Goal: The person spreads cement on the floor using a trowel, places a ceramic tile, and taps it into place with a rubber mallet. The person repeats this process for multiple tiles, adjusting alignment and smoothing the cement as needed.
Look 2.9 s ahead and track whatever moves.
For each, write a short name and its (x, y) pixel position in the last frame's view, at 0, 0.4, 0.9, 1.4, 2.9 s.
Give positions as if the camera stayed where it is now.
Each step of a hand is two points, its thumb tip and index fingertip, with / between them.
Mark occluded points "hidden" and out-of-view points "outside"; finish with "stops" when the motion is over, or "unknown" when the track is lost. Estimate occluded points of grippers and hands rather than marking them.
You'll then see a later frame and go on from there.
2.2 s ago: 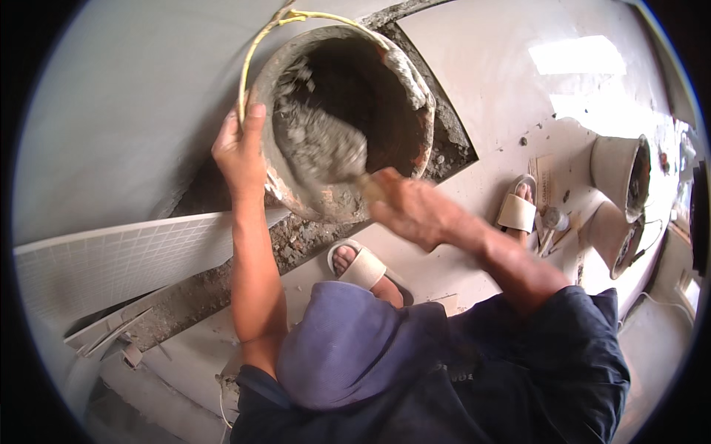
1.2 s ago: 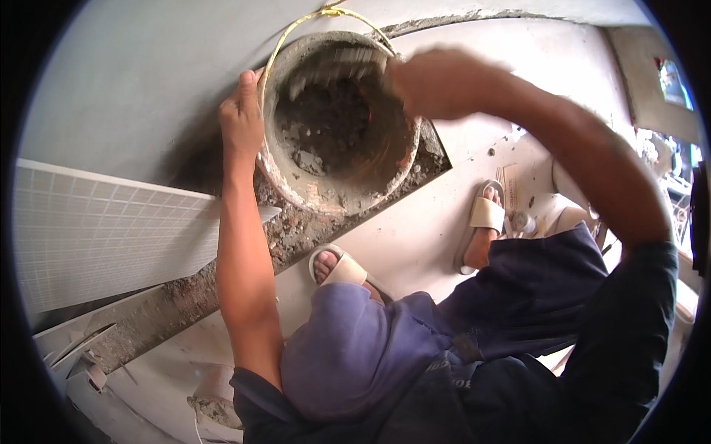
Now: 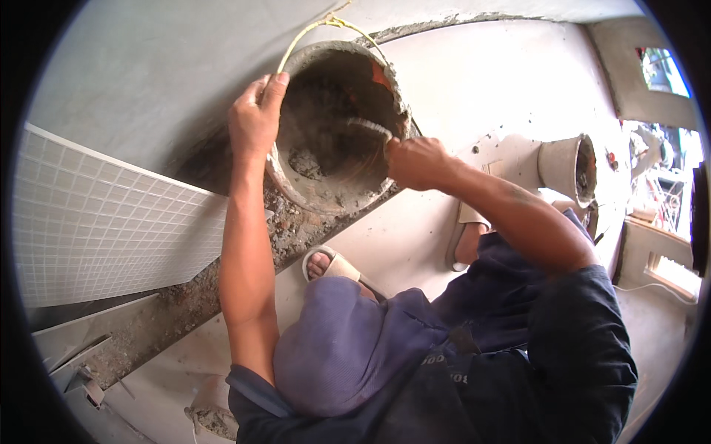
trowel with wooden handle: (367, 133) (323, 162) (332, 149) (345, 158) (356, 163)
left hand: (284, 73)/(272, 76) (278, 86)/(265, 86) (284, 87)/(269, 85) (288, 84)/(275, 85) (272, 93)/(262, 93)
right hand: (392, 161)/(399, 156) (352, 190)/(361, 190) (369, 182)/(370, 170) (382, 180)/(385, 165) (406, 185)/(405, 173)

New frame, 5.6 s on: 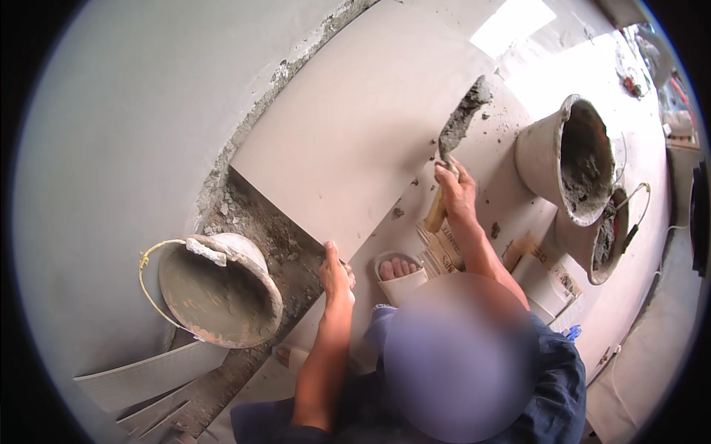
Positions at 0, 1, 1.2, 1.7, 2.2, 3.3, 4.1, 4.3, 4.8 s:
trowel with wooden handle: (459, 124) (503, 69) (422, 88) (415, 104) (372, 141) (397, 63) (447, 82) (452, 89) (364, 77)
large ceramic floor tile: (355, 122) (290, 66) (266, 60) (265, 64) (251, 73) (234, 89) (236, 90) (234, 92) (231, 101)
left hand: (326, 242)/(342, 257) (208, 194)/(193, 187) (180, 169)/(167, 173) (179, 164)/(171, 168) (181, 167)/(171, 165) (174, 169)/(168, 168) (169, 173)/(156, 170) (169, 180)/(152, 177) (173, 174)/(166, 171)
right hand: (438, 168)/(441, 158) (471, 131)/(481, 125) (426, 135)/(435, 132) (428, 138)/(427, 150) (405, 156)/(413, 158) (425, 97)/(408, 85) (464, 114)/(472, 113) (465, 116)/(472, 131) (386, 102)/(388, 103)

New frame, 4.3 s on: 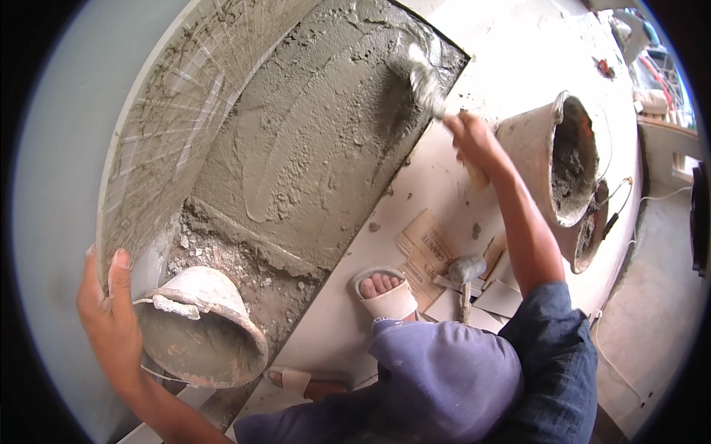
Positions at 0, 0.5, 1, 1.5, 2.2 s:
trowel with wooden handle: (428, 87) (324, 76) (332, 132) (364, 178) (421, 74)
large ceramic floor tile: (169, 122) (165, 140) (152, 169) (170, 136) (189, 107)
left hand: (116, 256)/(99, 247) (117, 255)/(111, 243) (118, 240)/(105, 228) (111, 241)/(105, 225) (112, 247)/(101, 235)
right hand: (443, 117)/(450, 132) (352, 105)/(354, 105) (374, 149)/(382, 140) (404, 198)/(410, 185) (418, 102)/(422, 118)

